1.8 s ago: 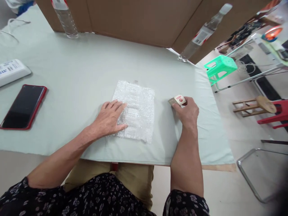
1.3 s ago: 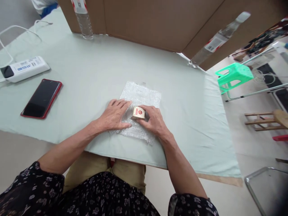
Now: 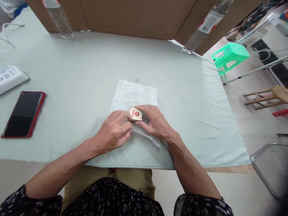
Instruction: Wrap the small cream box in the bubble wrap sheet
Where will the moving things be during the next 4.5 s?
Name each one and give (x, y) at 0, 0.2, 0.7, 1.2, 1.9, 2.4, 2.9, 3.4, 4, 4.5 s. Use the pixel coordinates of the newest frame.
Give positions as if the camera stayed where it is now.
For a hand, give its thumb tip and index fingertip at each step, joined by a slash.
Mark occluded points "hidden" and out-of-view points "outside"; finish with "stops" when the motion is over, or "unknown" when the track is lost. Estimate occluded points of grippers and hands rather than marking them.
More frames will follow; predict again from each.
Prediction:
small cream box: (136, 115) (135, 117) (134, 117) (134, 119) (135, 126) (134, 128) (134, 130) (128, 129) hidden hidden
bubble wrap sheet: (135, 109) (135, 106) (134, 103) (133, 105) (133, 111) (133, 112) (132, 113) (131, 111) stops
left hand: (128, 127)/(129, 130) (129, 123)/(128, 125) (131, 118)/(130, 120) (133, 119)/(129, 123) (134, 123)/(131, 126) (135, 125)/(129, 127) (135, 124)/(128, 127) (122, 123)/(124, 115) (116, 124)/(104, 115) (119, 122)/(115, 124)
right hand: (136, 122)/(133, 108) (141, 120)/(133, 111) (138, 117)/(138, 119) (139, 118)/(140, 122) (140, 124)/(140, 125) (143, 124)/(148, 127) (147, 121)/(146, 123) (134, 131)/(129, 127) (130, 131)/(128, 126) (129, 130)/(128, 126)

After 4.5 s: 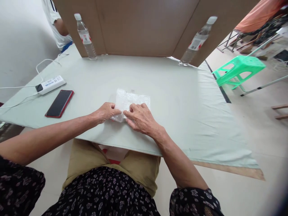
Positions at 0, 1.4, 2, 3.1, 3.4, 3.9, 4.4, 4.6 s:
bubble wrap sheet: (130, 104) (138, 108) (133, 106) (133, 107) (133, 107) (134, 107) (133, 111) (133, 115)
left hand: (121, 112)/(117, 112) (130, 115)/(131, 114) (132, 114)/(131, 116) (130, 115)/(136, 104) (130, 115)/(135, 113) (130, 115)/(134, 113) (130, 115)/(128, 110) (130, 115)/(130, 107)
right hand: (127, 118)/(127, 115) (142, 116)/(150, 107) (134, 110)/(143, 100) (141, 110)/(141, 102) (137, 108)/(136, 101) (133, 100)/(136, 99) (132, 106)/(132, 109) (134, 116)/(130, 116)

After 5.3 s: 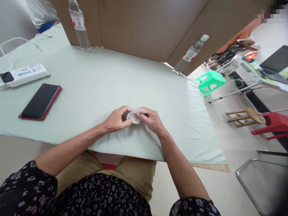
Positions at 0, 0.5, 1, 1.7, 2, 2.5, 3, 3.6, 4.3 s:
small cream box: (134, 118) (133, 117) (133, 117) (130, 120) (129, 122) (130, 124) (132, 124) (130, 120) (126, 116)
bubble wrap sheet: (135, 116) (134, 113) (133, 115) (131, 117) (132, 118) (132, 119) (132, 121) (130, 119) (126, 116)
left hand: (131, 121)/(134, 113) (133, 116)/(135, 107) (134, 112)/(135, 109) (131, 117)/(134, 112) (130, 119)/(134, 109) (132, 122)/(133, 108) (133, 123)/(136, 117) (132, 113)/(133, 115) (127, 109)/(126, 113)
right hand: (136, 115)/(134, 113) (139, 114)/(141, 104) (132, 121)/(132, 109) (131, 117)/(130, 114) (132, 120)/(138, 101) (134, 116)/(137, 104) (135, 110)/(135, 112) (134, 113)/(131, 114) (129, 120)/(126, 115)

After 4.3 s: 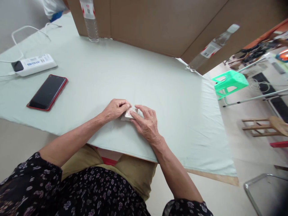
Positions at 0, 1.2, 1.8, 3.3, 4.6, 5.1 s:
left hand: (131, 106)/(130, 111) (130, 109)/(130, 111) (128, 105)/(129, 106) (130, 108)/(133, 105) (129, 117)/(133, 96) (129, 116)/(136, 98)
right hand: (132, 118)/(130, 112) (130, 119)/(129, 113) (131, 121)/(132, 110) (132, 117)/(135, 106) (143, 111)/(141, 106) (136, 112)/(133, 110)

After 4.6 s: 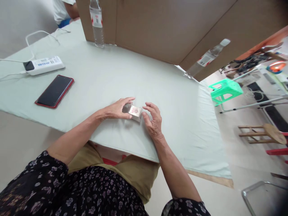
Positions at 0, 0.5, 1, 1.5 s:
small cream box: (135, 112) (134, 111) (136, 110) (135, 119)
left hand: (130, 117)/(134, 98) (130, 117)/(138, 100) (131, 115)/(139, 97) (137, 113)/(135, 105)
right hand: (144, 112)/(142, 108) (137, 113)/(134, 111) (143, 104)/(140, 104) (149, 86)/(147, 88)

